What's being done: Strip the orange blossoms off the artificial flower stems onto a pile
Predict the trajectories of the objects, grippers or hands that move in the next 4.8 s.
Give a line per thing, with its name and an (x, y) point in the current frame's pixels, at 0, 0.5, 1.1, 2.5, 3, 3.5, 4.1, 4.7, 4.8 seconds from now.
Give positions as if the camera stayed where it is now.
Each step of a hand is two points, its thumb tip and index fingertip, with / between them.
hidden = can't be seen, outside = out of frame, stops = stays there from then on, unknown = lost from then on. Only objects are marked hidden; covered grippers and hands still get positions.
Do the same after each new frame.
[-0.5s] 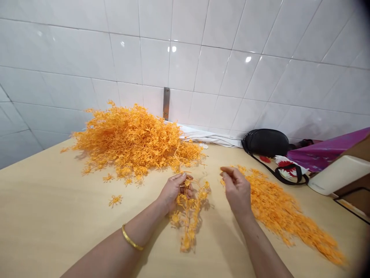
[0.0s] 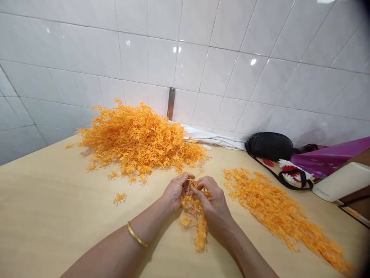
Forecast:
orange artificial flower stem: (194, 208) (203, 202) (199, 203) (196, 216) (199, 210) (196, 213) (194, 213) (196, 216) (196, 215)
left hand: (188, 174)/(192, 177) (187, 174)/(191, 175) (193, 177)/(194, 179) (202, 186)/(197, 189) (197, 179)/(192, 183) (205, 186)/(200, 191) (200, 185)/(196, 189) stops
right hand: (198, 190)/(198, 194) (210, 182)/(212, 179) (206, 182)/(206, 187) (246, 173)/(248, 181) (207, 185)/(204, 185) (233, 172)/(233, 179) (261, 175)/(257, 181) (205, 190)/(211, 195) (203, 191)/(209, 198)

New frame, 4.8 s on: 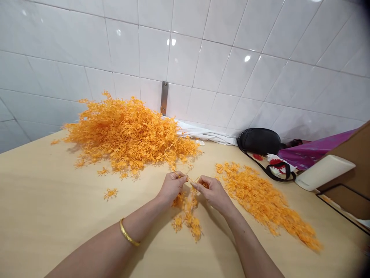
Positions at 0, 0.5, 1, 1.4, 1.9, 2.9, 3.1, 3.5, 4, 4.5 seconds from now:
orange artificial flower stem: (187, 207) (189, 203) (194, 197) (198, 190) (192, 192) (197, 196) (198, 195) (196, 191) (187, 186) (189, 185)
left hand: (190, 176)/(186, 182) (188, 174)/(184, 179) (186, 173)/(182, 176) (181, 166)/(178, 171) (195, 189)/(195, 191) (195, 192)/(193, 190) (194, 189)/(193, 186) (193, 185)/(191, 181) (193, 181)/(190, 181) (193, 178)/(189, 181)
right hand: (194, 184)/(199, 191) (203, 174)/(206, 182) (202, 173)/(203, 177) (206, 171)/(207, 175) (193, 179)/(194, 180) (218, 169)/(217, 170) (214, 175)/(210, 169) (208, 181)/(204, 179) (194, 181)/(192, 182) (199, 176)/(195, 179)

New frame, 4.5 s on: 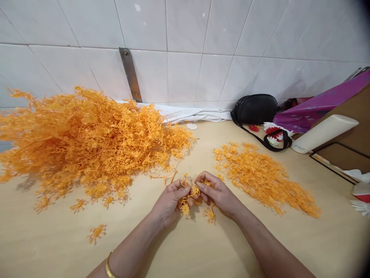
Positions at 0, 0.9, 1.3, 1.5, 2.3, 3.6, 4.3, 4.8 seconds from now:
orange artificial flower stem: (190, 197) (194, 201) (193, 198) (191, 193) (191, 195) (183, 185) (187, 182) (190, 185)
left hand: (193, 187)/(189, 189) (198, 190)/(194, 195) (200, 194)/(195, 199) (192, 190)/(190, 195) (185, 182)/(181, 181) (180, 177)/(176, 177) (185, 186)/(183, 177) (193, 194)/(197, 198)
right hand: (199, 184)/(196, 186) (199, 197)/(198, 193) (207, 173)/(211, 176) (222, 164)/(226, 162) (220, 180)/(216, 180) (188, 203)/(188, 206) (188, 193)/(191, 198) (201, 193)/(204, 199)

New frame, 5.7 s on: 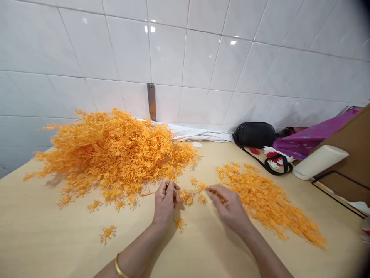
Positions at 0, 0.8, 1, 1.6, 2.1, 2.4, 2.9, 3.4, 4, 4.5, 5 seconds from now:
orange artificial flower stem: (184, 195) (184, 196) (185, 197) (185, 197) (186, 195) (186, 186) (190, 202) (192, 201) (188, 194) (190, 191) (186, 194)
left hand: (174, 183)/(177, 189) (178, 181)/(178, 191) (176, 181)/(178, 190) (179, 184)/(180, 196) (183, 186)/(182, 198) (177, 181)/(176, 169) (188, 195)/(188, 194) (194, 190)/(191, 195) (196, 191)/(195, 198) (199, 191)/(196, 202) (188, 186)/(187, 187)
right hand: (210, 195)/(204, 195) (190, 217)/(188, 217) (194, 221)/(188, 221) (226, 193)/(224, 184) (208, 189)/(202, 187) (206, 189)/(205, 192) (195, 202)/(201, 212) (197, 193)/(198, 198) (202, 185)/(202, 181) (196, 186)/(197, 189) (223, 181)/(221, 180)

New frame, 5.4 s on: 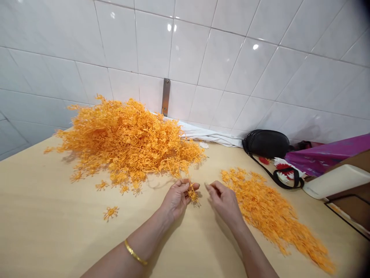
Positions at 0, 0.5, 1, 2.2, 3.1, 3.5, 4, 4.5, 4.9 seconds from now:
orange artificial flower stem: (190, 191) (189, 192) (183, 187) (188, 197) (197, 191) (193, 194) (185, 198) (188, 197) (185, 196)
left hand: (191, 184)/(188, 182) (194, 185)/(193, 181) (185, 178)/(186, 179) (193, 184)/(192, 188) (207, 200)/(203, 198) (186, 178)/(188, 179) (186, 177)/(187, 179) (191, 180)/(191, 181) (196, 183)/(195, 186)
right hand: (207, 186)/(208, 195) (195, 193)/(198, 197) (184, 217)/(188, 221) (193, 206)/(193, 213) (199, 184)/(200, 191) (198, 192)/(197, 199) (198, 205)/(196, 213) (190, 193)/(192, 195) (198, 196)/(190, 196)

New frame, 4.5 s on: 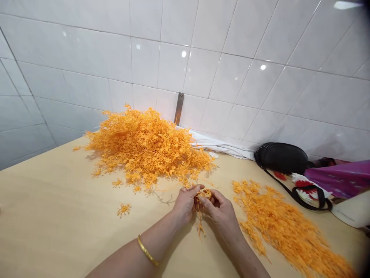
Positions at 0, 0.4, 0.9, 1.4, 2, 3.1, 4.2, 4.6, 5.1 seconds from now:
orange artificial flower stem: (199, 202) (196, 200) (195, 206) (198, 226) (185, 235) (197, 239) outside (181, 245) hidden
left hand: (202, 185)/(202, 186) (208, 188)/(206, 192) (213, 191)/(210, 192) (210, 215)/(216, 221) (195, 252)/(192, 266) (198, 191)/(196, 185) outside/(192, 247) (164, 221)/(165, 233) (235, 207)/(237, 208)
right hand: (202, 197)/(203, 200) (210, 201)/(202, 201) (244, 270)/(232, 269) (281, 238)/(263, 214) (219, 221)/(212, 221) (197, 208)/(190, 213) (212, 192)/(209, 196) (212, 194)/(209, 200) (209, 196)/(208, 204)

